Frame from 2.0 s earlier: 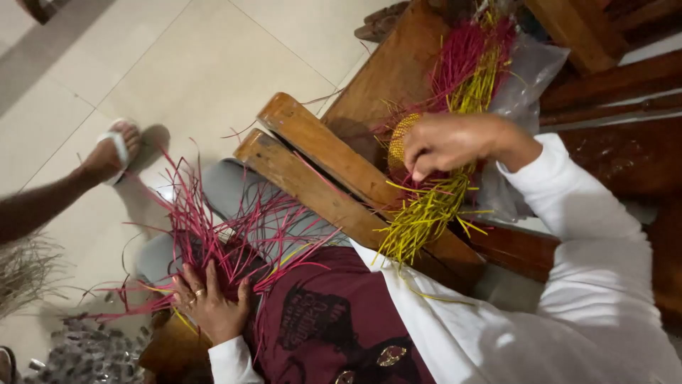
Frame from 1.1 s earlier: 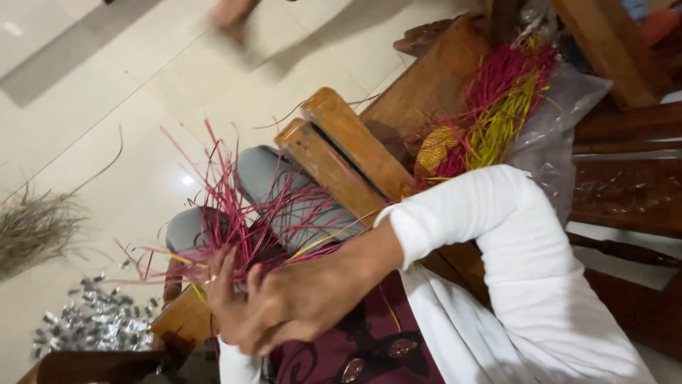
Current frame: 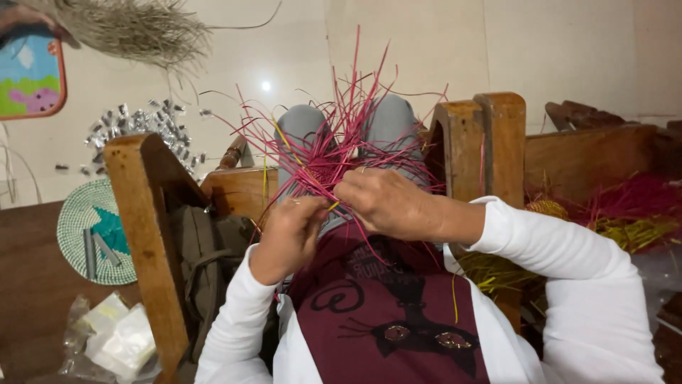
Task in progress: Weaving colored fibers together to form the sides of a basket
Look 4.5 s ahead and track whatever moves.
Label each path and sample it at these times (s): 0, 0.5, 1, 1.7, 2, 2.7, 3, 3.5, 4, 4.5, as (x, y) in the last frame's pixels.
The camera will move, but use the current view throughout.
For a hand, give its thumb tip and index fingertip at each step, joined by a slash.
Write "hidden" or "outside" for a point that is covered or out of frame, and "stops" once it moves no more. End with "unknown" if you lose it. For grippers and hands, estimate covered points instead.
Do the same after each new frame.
unfinished pink woven basket: (328, 169) (328, 169) (328, 169) (328, 169) (328, 169) (328, 169) (328, 169) (328, 169) (328, 169) (327, 188)
yellow fiber strand: (334, 206) (330, 207) (335, 159) (343, 193) (346, 183) (421, 32) (320, 44) (320, 154) (339, 139) (325, 177)
left hand: (325, 213)/(330, 209) (313, 238)/(330, 243) (197, 256)/(207, 251) (338, 202)/(348, 203) (324, 215)/(336, 215) (261, 186)/(263, 188) (342, 152)/(342, 144) (233, 173)/(250, 181) (271, 182)/(272, 188) (306, 190)/(306, 188)
right hand: (349, 200)/(348, 202) (356, 170)/(360, 171) (492, 76)/(484, 91) (351, 191)/(339, 192) (378, 142)/(373, 146) (446, 70)/(440, 71) (348, 143)/(346, 141) (372, 130)/(368, 127) (429, 94)/(426, 92) (332, 194)/(328, 191)

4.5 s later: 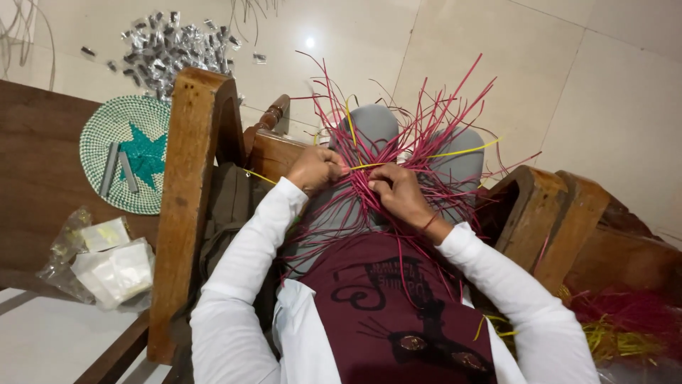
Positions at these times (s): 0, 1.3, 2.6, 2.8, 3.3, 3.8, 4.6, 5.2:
unfinished pink woven basket: (368, 177) (369, 172) (364, 164) (364, 166) (369, 173) (358, 166) stops
yellow fiber strand: (368, 165) (361, 166) (412, 186) (354, 182) (370, 168) (357, 168) stops
left hand: (342, 171)/(343, 169) (353, 169)/(348, 171) (356, 164)/(346, 169) (352, 162)/(348, 163) (354, 160)/(354, 164) (341, 152)/(332, 152) (338, 171)/(342, 166) (347, 165)/(345, 175)
right hand: (371, 185)/(369, 181) (365, 156)/(368, 153) (344, 184)/(341, 180) (359, 187)/(361, 180) (411, 155)/(415, 132) (362, 174)/(361, 168) (365, 179)/(357, 168) (364, 181)/(358, 174)

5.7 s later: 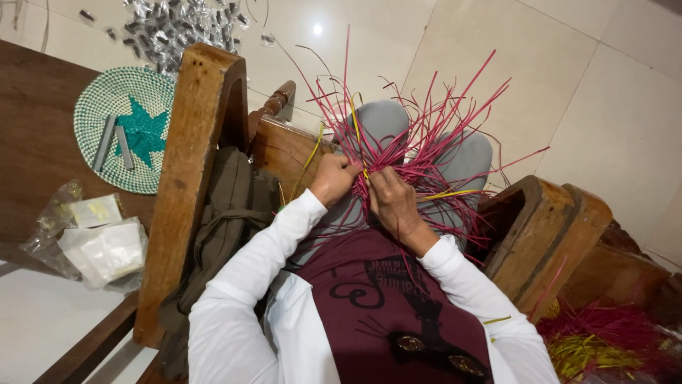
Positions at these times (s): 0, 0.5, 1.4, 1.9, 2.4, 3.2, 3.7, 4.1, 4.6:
right hand: (368, 181)/(371, 182) (368, 178)/(372, 181) (368, 176)/(366, 168) (363, 186)/(358, 181) (372, 190)/(372, 188) (370, 179)/(376, 175) (370, 196)/(369, 194) (371, 198)/(363, 181) (377, 205)/(369, 205)

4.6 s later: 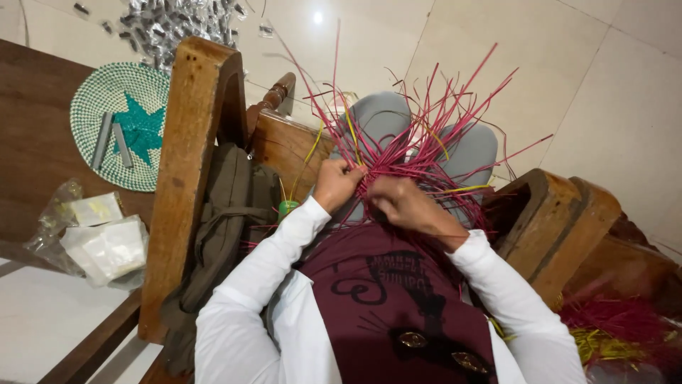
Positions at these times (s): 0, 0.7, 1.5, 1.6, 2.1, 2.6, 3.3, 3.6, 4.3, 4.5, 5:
left hand: (362, 168)/(363, 172) (357, 172)/(360, 181) (352, 173)/(356, 179) (353, 175)/(358, 178) (357, 179)/(356, 176) (353, 174)/(358, 171) (355, 173)/(360, 174) (355, 169)/(357, 175) (357, 167)/(361, 160) (358, 172)/(366, 157) (335, 140)/(334, 133)
right hand: (379, 202)/(371, 201) (367, 176)/(360, 167) (358, 174)/(353, 164) (354, 172)/(353, 168) (358, 166)/(351, 161) (357, 170)/(356, 164) (366, 168)/(357, 163) (361, 195)/(367, 188) (367, 189)/(365, 181) (361, 190)/(358, 191) (375, 202)/(373, 205)

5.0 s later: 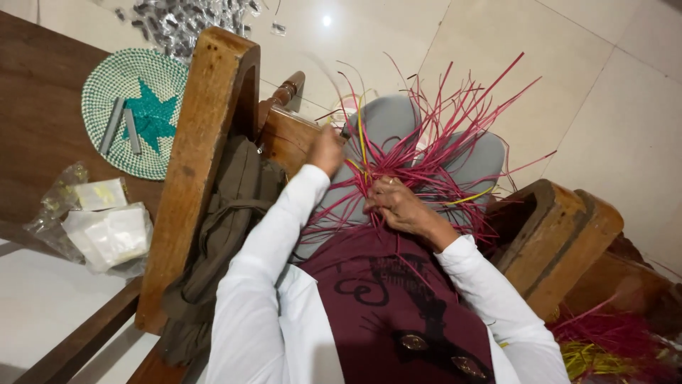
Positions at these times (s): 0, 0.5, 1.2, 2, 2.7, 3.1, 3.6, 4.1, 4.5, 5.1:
unfinished pink woven basket: (380, 175) (385, 173) (381, 175) (409, 174) (394, 148) (401, 153) (398, 152) (399, 151) (397, 157) (397, 157)
thin yellowish fiber strand: hidden hidden hidden hidden hidden hidden hidden (539, 330) (521, 237) (473, 197)
left hand: (338, 146)/(337, 138) (338, 160)/(345, 165) (331, 141)/(327, 115) (401, 172)/(413, 157) (392, 168)/(401, 144) (394, 167)/(404, 142) (390, 167)/(401, 142) (390, 165)/(402, 141) (484, 216)/(508, 197) (395, 209)/(403, 216)
right hand: (377, 207)/(375, 210) (364, 215)/(377, 206) (366, 214)/(368, 206) (393, 218)/(386, 209) (594, 273)/(583, 272) (583, 359)/(575, 359) (539, 361)/(539, 366) (547, 343)/(554, 353) (535, 244)/(523, 254) outside

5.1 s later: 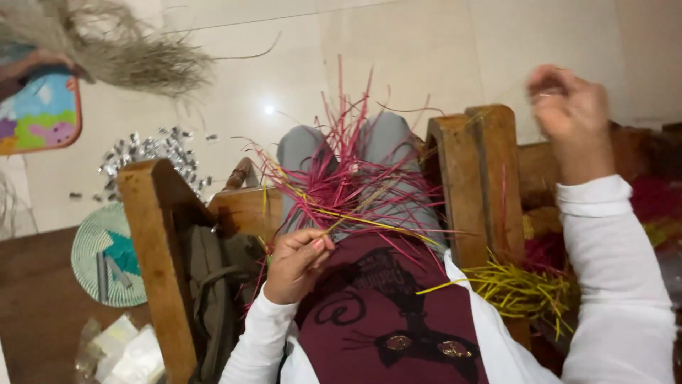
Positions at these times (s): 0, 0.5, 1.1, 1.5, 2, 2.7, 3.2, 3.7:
thin yellowish fiber strand: (368, 199) outside hidden hidden hidden hidden hidden hidden
yellow fiber strand: hidden hidden hidden hidden hidden hidden (569, 292) (382, 209)
left hand: (320, 245)/(330, 246) (345, 245)/(349, 238) (348, 238)/(354, 236) (347, 239)/(353, 237) (349, 239)/(355, 237) (350, 242)/(354, 240) (353, 246)/(357, 241) (379, 225)/(393, 193)
right hand: (548, 111)/(524, 85) outside (641, 314)/(661, 323) (604, 329)/(617, 331) (589, 298)/(578, 304) (585, 306)/(580, 311) (592, 288)/(587, 299) (378, 166)/(371, 168)

